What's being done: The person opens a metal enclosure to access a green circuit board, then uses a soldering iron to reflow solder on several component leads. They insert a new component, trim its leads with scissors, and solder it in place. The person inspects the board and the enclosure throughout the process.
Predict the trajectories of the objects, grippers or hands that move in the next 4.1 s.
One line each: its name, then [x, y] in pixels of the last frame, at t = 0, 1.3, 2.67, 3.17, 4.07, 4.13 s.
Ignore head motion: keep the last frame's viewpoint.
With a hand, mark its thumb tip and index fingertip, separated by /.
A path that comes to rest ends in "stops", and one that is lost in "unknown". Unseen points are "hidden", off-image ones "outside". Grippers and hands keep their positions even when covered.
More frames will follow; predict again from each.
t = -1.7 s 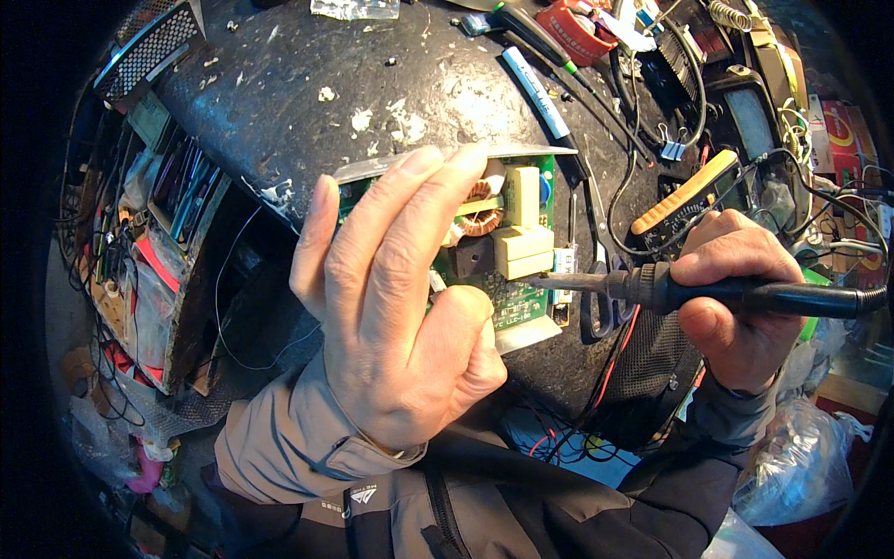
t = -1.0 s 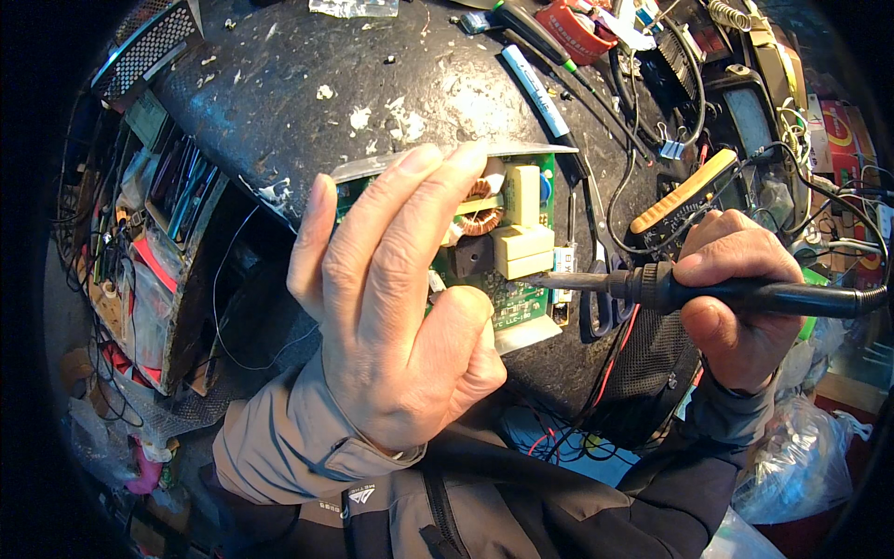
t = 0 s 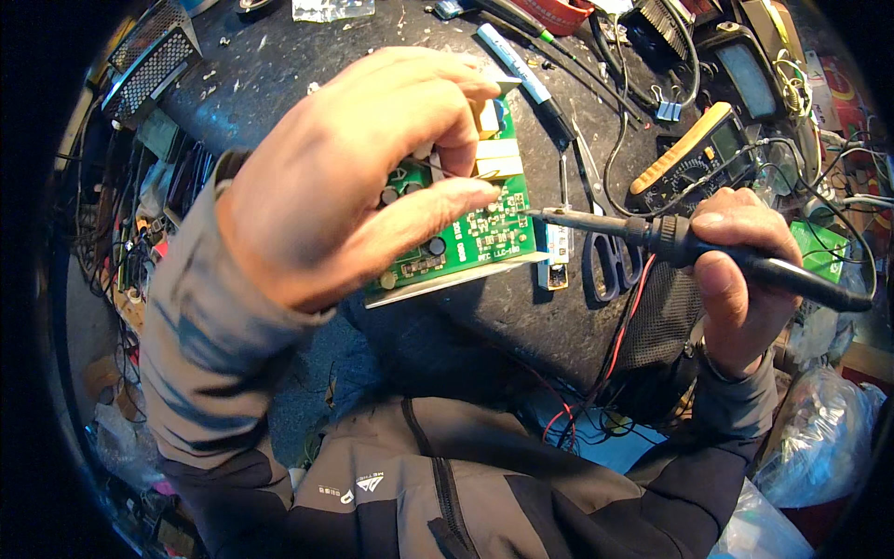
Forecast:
soldering iron: [696, 246] [639, 275] [634, 282] stops
left hand: [454, 187]/[437, 162] [475, 187]/[468, 156] [476, 186]/[500, 171] [482, 197]/[474, 184] [489, 202]/[478, 191] [489, 202]/[478, 191]
right hand: [681, 274]/[694, 222] [625, 307]/[656, 264] [620, 317]/[653, 280] [624, 328]/[654, 274] [621, 313]/[652, 280] [620, 313]/[651, 279]

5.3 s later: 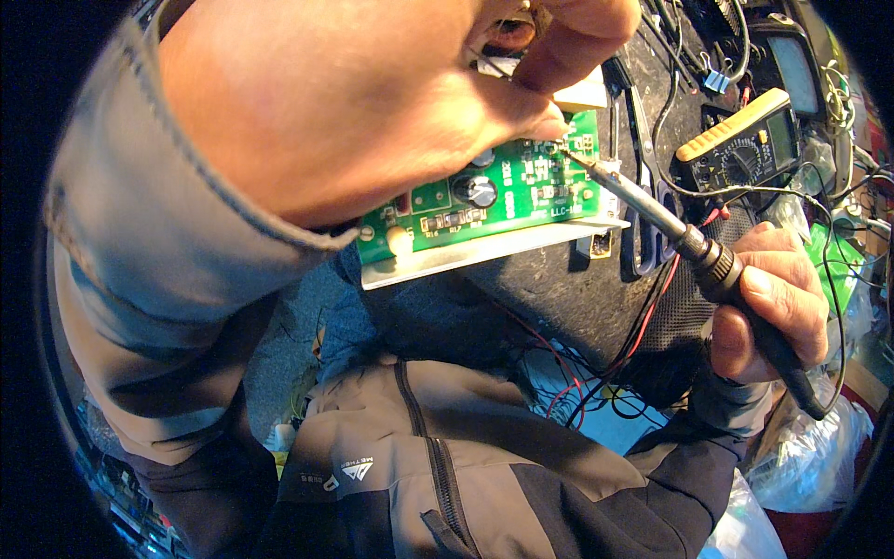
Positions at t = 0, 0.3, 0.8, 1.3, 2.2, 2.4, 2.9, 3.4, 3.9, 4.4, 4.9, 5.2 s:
soldering iron: [717, 271] [717, 275] [784, 295] [791, 303] [778, 282] [778, 284] [784, 281] hidden hidden hidden hidden hidden
left hand: [569, 128]/[574, 113] [563, 128]/[568, 113] [578, 120]/[590, 110] [569, 156]/[566, 115] outside outside outside [179, 41]/[159, 53] [153, 229]/[131, 228] outside outside outside
right hand: [687, 313]/[746, 280] [689, 319]/[748, 282] [767, 361]/[810, 301] [779, 356]/[817, 304] [771, 327]/[801, 279] [769, 325]/[801, 279] [781, 318]/[806, 277] unknown

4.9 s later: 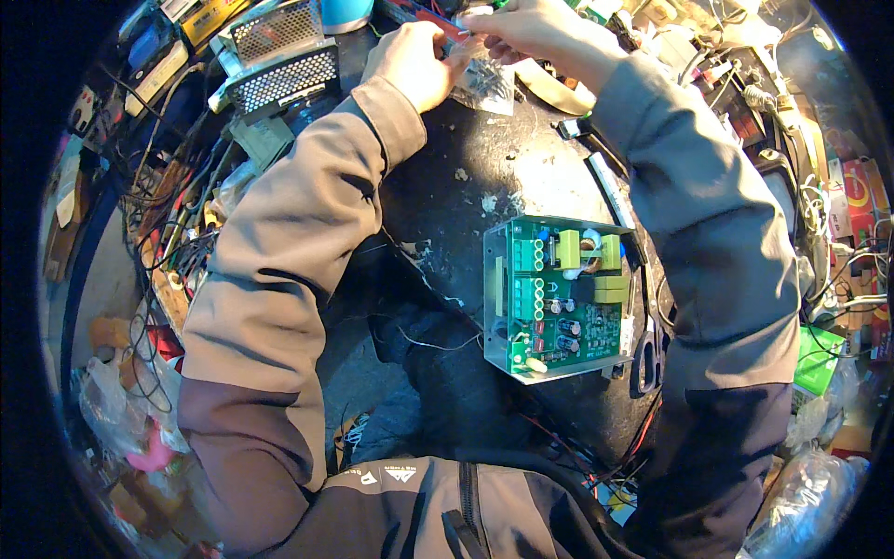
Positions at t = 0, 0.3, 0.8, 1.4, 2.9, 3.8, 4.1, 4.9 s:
small electronic component with wire leads: hidden hidden [486, 31] [609, 256] [676, 438] [628, 312] [609, 307] [642, 319]
left hand: [467, 59]/[444, 50] [459, 62]/[449, 55] [457, 54]/[446, 38] [582, 282]/[575, 230] [654, 465]/[640, 407] [615, 327]/[596, 313] [594, 315]/[583, 298] [600, 315]/[627, 305]
right hand: [472, 21]/[490, 34] [467, 25]/[476, 30] outside/[545, 17] [666, 260]/[609, 228] [693, 460]/[685, 433] [655, 354]/[657, 339] [661, 354]/[667, 347] [658, 328]/[645, 340]

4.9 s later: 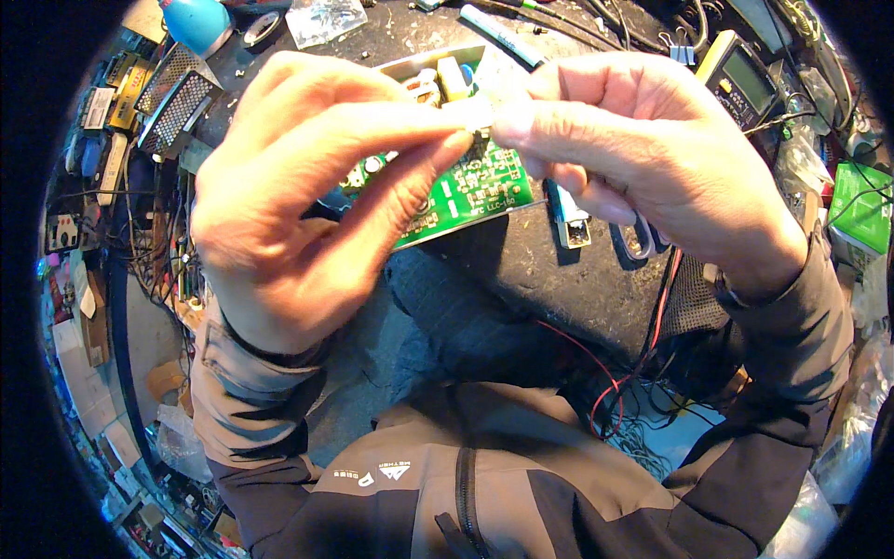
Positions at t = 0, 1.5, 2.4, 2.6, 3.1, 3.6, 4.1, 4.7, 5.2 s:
blue-handled scissors: [631, 235] [661, 223] [676, 253] [676, 253] [678, 254] [680, 256] [674, 260] [656, 263] [642, 188]
small electronic component with wire leads: [483, 131] hidden [642, 92] [648, 103] [652, 113] [654, 124] hidden hidden hidden
left hand: [424, 151]/[437, 121] [459, 170]/[450, 169] [594, 106]/[594, 85] [616, 112]/[608, 94] [599, 128]/[607, 106] [609, 136]/[612, 117] [620, 144]/[616, 125] [599, 136]/[593, 126] [438, 166]/[442, 144]
right hand: [498, 130]/[522, 163] [668, 255]/[665, 255] [649, 292]/[647, 314] [649, 289]/[646, 313] [652, 287]/[650, 313] [657, 283]/[652, 313] [653, 282]/[647, 321] [638, 271]/[642, 326] [651, 195]/[642, 184]

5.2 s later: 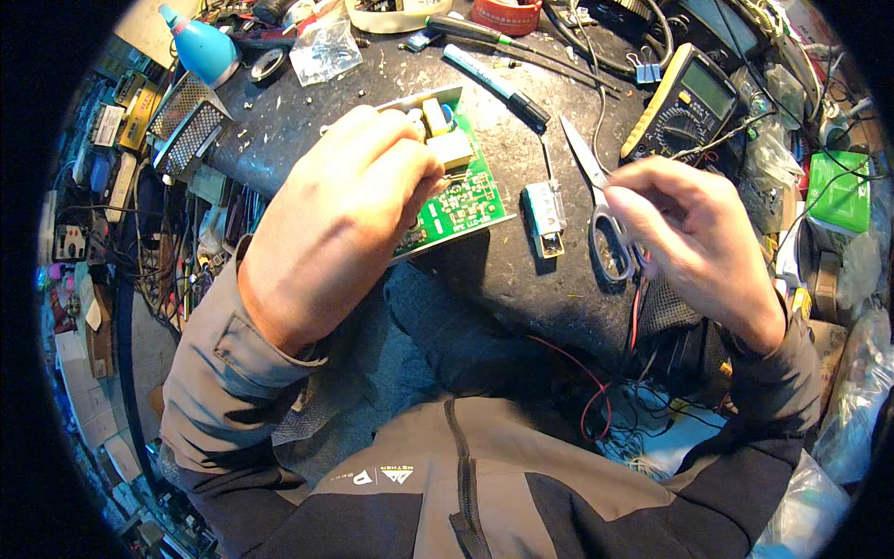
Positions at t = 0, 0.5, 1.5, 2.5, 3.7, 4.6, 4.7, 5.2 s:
green circuit board in metal enclosure: [444, 179] [444, 179] [444, 179] [444, 179] [415, 171] [420, 178] [422, 179] [414, 182]
blue-handled scissors: [601, 198] [576, 148] stops
small electronic component with wire leads: hidden [468, 199] [451, 184] [453, 188] [450, 196] stops
left hand: [426, 191]/[427, 173] [439, 211]/[444, 190] [430, 198]/[425, 187] [431, 202]/[436, 189] [435, 204]/[424, 176] [425, 204]/[432, 185] [427, 204]/[434, 183] [428, 200]/[425, 181]
right hand: [611, 204]/[604, 196] [478, 211]/[461, 202] [496, 173]/[489, 164] [509, 214]/[475, 190] [522, 265]/[480, 199] [533, 257]/[485, 199] stops

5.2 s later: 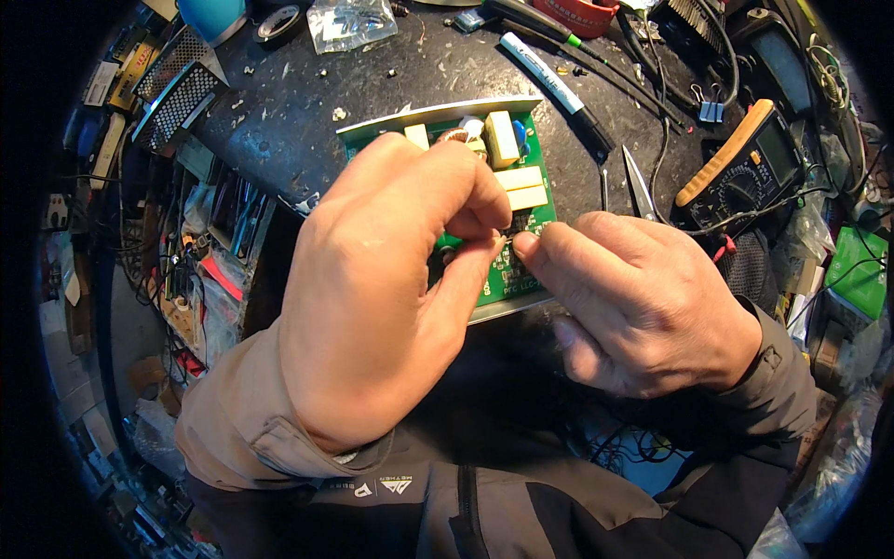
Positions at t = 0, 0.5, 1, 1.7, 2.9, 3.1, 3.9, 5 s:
green circuit board in metal enclosure: [461, 217] [496, 233] [499, 250] [501, 254] [507, 235] stops
right hand: [584, 322]/[537, 249] [581, 257]/[557, 230] [543, 267]/[535, 248] [541, 270]/[532, 249] [634, 237]/[630, 192] [729, 112]/[712, 94] unknown

